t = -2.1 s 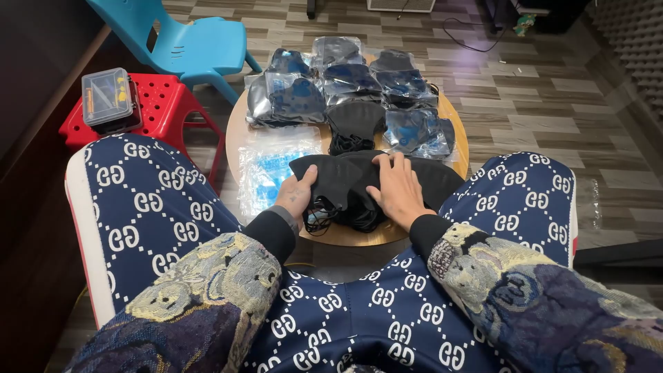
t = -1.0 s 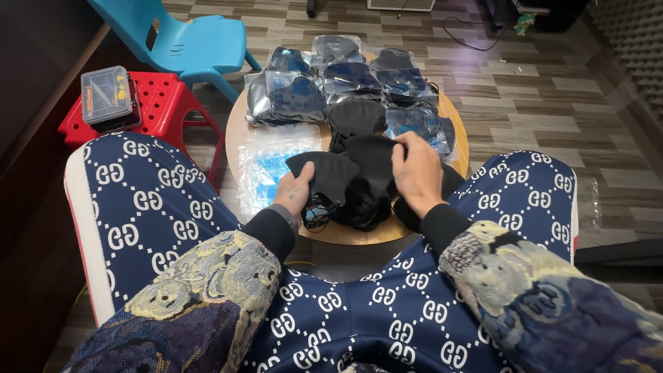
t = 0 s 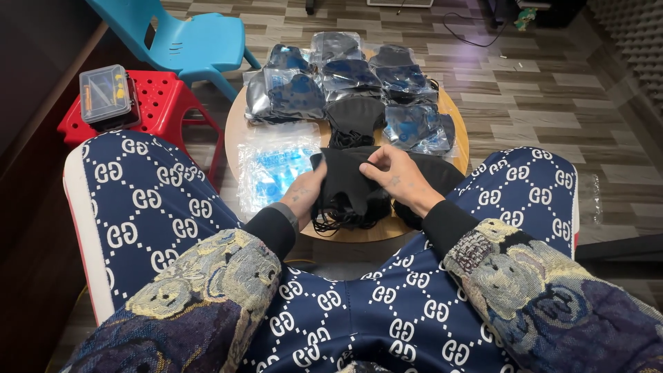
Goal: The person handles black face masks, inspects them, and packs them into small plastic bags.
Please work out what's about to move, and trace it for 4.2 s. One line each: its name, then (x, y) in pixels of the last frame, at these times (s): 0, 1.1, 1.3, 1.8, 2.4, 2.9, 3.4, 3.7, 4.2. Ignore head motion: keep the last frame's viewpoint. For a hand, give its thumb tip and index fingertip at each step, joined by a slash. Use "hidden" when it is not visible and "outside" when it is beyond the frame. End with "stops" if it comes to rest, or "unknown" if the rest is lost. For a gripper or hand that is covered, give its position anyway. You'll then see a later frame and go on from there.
stack of black face masks: (342, 184) (349, 177) (349, 176) (347, 182) (326, 178) (327, 176) (326, 175) (317, 171) (333, 181)
black face mask: hidden hidden hidden hidden (366, 171) (366, 171) (367, 166) (390, 160) (346, 175)
left hand: (337, 149)/(338, 170) (315, 138)/(330, 135) (315, 138)/(330, 138) (352, 167)/(349, 178) (319, 166)/(313, 174) (319, 165)/(313, 171) (317, 164)/(310, 171) (301, 164)/(294, 171) (338, 161)/(333, 168)
right hand: (362, 168)/(369, 164) (358, 154)/(359, 175) (359, 155)/(360, 174) (355, 157)/(355, 168) (373, 181)/(377, 159) (375, 180)/(385, 153) (383, 151)/(385, 146) (416, 137)/(413, 143) (369, 163)/(373, 158)

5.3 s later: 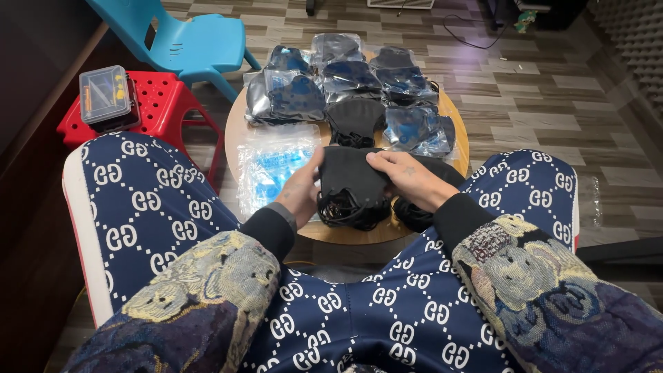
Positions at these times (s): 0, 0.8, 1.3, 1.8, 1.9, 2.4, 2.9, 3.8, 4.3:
stack of black face masks: (351, 178) (349, 177) (341, 182) (329, 179) (329, 179) (330, 179) (327, 179) (332, 187) (345, 183)
black face mask: hidden hidden hidden (367, 172) (367, 172) (367, 172) (367, 162) (342, 179) (349, 177)
left hand: (323, 143)/(332, 156) (312, 140)/(334, 141) (342, 163)/(333, 171) (322, 163)/(312, 167) (320, 163)/(312, 167) (323, 163)/(314, 167) (319, 162)/(309, 168) (336, 160)/(328, 166) (321, 137)/(332, 162)
right hand: (367, 156)/(365, 175) (363, 153)/(361, 173) (361, 157)/(360, 170) (370, 184)/(375, 159) (370, 186)/(376, 157) (375, 174)/(383, 158) (387, 151)/(387, 147) (360, 168)/(364, 165) (363, 165)/(372, 164)

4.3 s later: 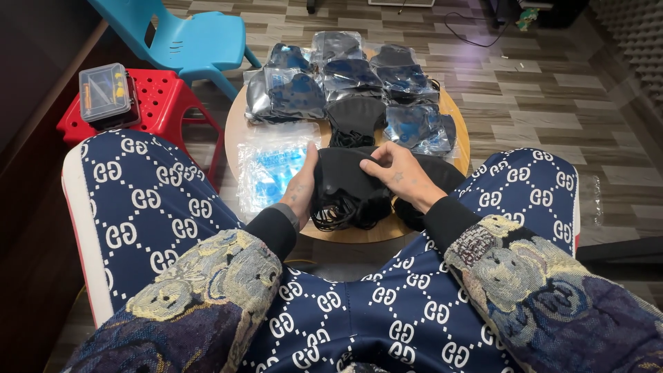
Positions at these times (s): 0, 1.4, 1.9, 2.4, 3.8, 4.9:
stack of black face masks: (345, 181) (347, 177) (346, 182) (327, 179) (317, 175) (334, 183)
black face mask: hidden hidden hidden (365, 171) (372, 152) (344, 173)
left hand: (321, 135)/(332, 160) (316, 138)/(332, 139) (349, 164)/(344, 171) (317, 164)/(306, 168) (306, 160)/(296, 166) (333, 159)/(331, 164)
right hand: (363, 164)/(372, 162) (360, 155)/(356, 174) (355, 155)/(355, 167) (374, 182)/(378, 167) (403, 141)/(398, 138) (371, 165)/(372, 162)

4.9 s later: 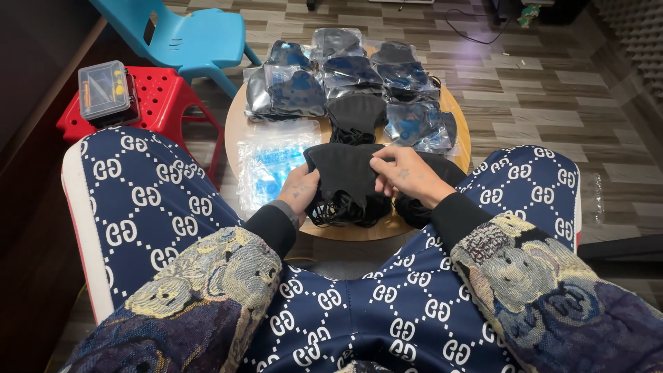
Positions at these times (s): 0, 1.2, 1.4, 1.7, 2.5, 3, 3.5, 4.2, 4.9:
stack of black face masks: (335, 181) (351, 169) (349, 172) (349, 173) (324, 176) (323, 173) (319, 172) (334, 180) (348, 180)
black face mask: hidden hidden hidden hidden (365, 169) (365, 169) (369, 160) (346, 173) (351, 174)
left hand: (333, 157)/(331, 162) (318, 137)/(329, 131) (318, 135)/(332, 134) (317, 135)/(333, 135) (315, 164)/(305, 168) (313, 161)/(304, 166) (310, 159)/(301, 165) (338, 159)/(330, 161) (343, 153)/(338, 166)
right hand: (371, 162)/(372, 160) (368, 147)/(362, 166) (362, 149)/(357, 167) (363, 148)/(360, 168) (374, 168)/(374, 163) (376, 176)/(386, 154) (390, 142)/(391, 138) (369, 163)/(371, 158) (366, 159)/(374, 154)

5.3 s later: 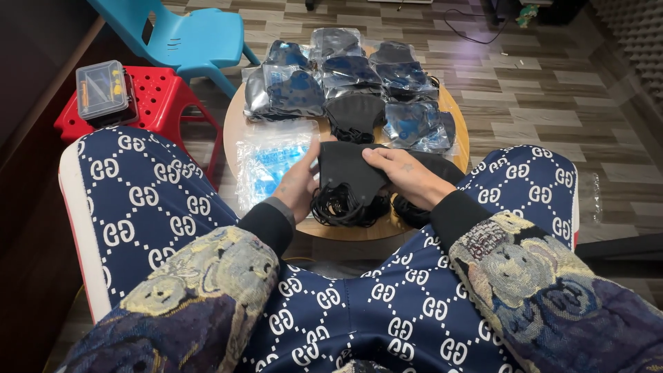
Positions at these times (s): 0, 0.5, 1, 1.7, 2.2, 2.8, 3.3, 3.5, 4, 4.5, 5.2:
stack of black face masks: (349, 174) (348, 173) (357, 180) (369, 157) (370, 156) (367, 160) (367, 155) (373, 145) (378, 137) (382, 137) (378, 144)
clear plastic bag: (276, 165) (276, 165) (276, 165) (276, 165) (292, 171) (290, 172) (298, 174) (306, 171) (318, 173) (321, 165) (325, 172)
left hand: (318, 134)/(334, 142) (317, 138)/(334, 136) (344, 168)/(337, 162) (288, 168)/(281, 164) (288, 169)/(270, 159) (285, 172)/(264, 164) (304, 157)/(287, 151) (309, 150)/(301, 147) (329, 169)/(322, 156) (334, 174)/(329, 152) (339, 181)/(337, 162)
right hand: (363, 151)/(363, 171) (359, 150)/(356, 173) (362, 152)/(368, 157) (374, 145)/(376, 151) (373, 144)/(375, 151) (369, 149)/(372, 158) (372, 147)/(374, 154) (378, 138)/(378, 143) (383, 129)/(384, 125) (385, 130)/(384, 127) (378, 140)/(379, 142)

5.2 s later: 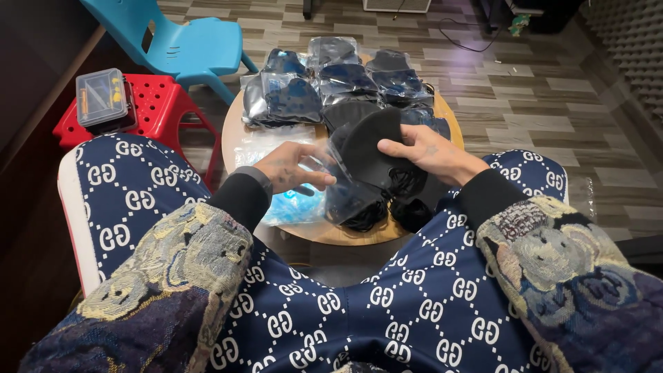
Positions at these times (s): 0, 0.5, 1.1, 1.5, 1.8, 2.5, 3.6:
stack of black face masks: (373, 148) (361, 174) (349, 188) (347, 196) (356, 171) (335, 154) (356, 135)
clear plastic bag: (319, 174) (317, 177) (321, 182) (324, 185) (335, 171) (332, 151) (357, 134)
left hand: (336, 185)/(334, 166) (342, 179)/(340, 167) (344, 175)/(346, 161) (357, 175)/(356, 133) (330, 151)/(318, 140) (328, 143)/(317, 144) (334, 142)/(332, 140)
right hand: (373, 144)/(375, 146) (353, 174)/(360, 168) (357, 179)/(346, 169) (360, 184)/(354, 183) (376, 166)/(371, 162) (386, 144)/(386, 147) (386, 129)/(386, 139)

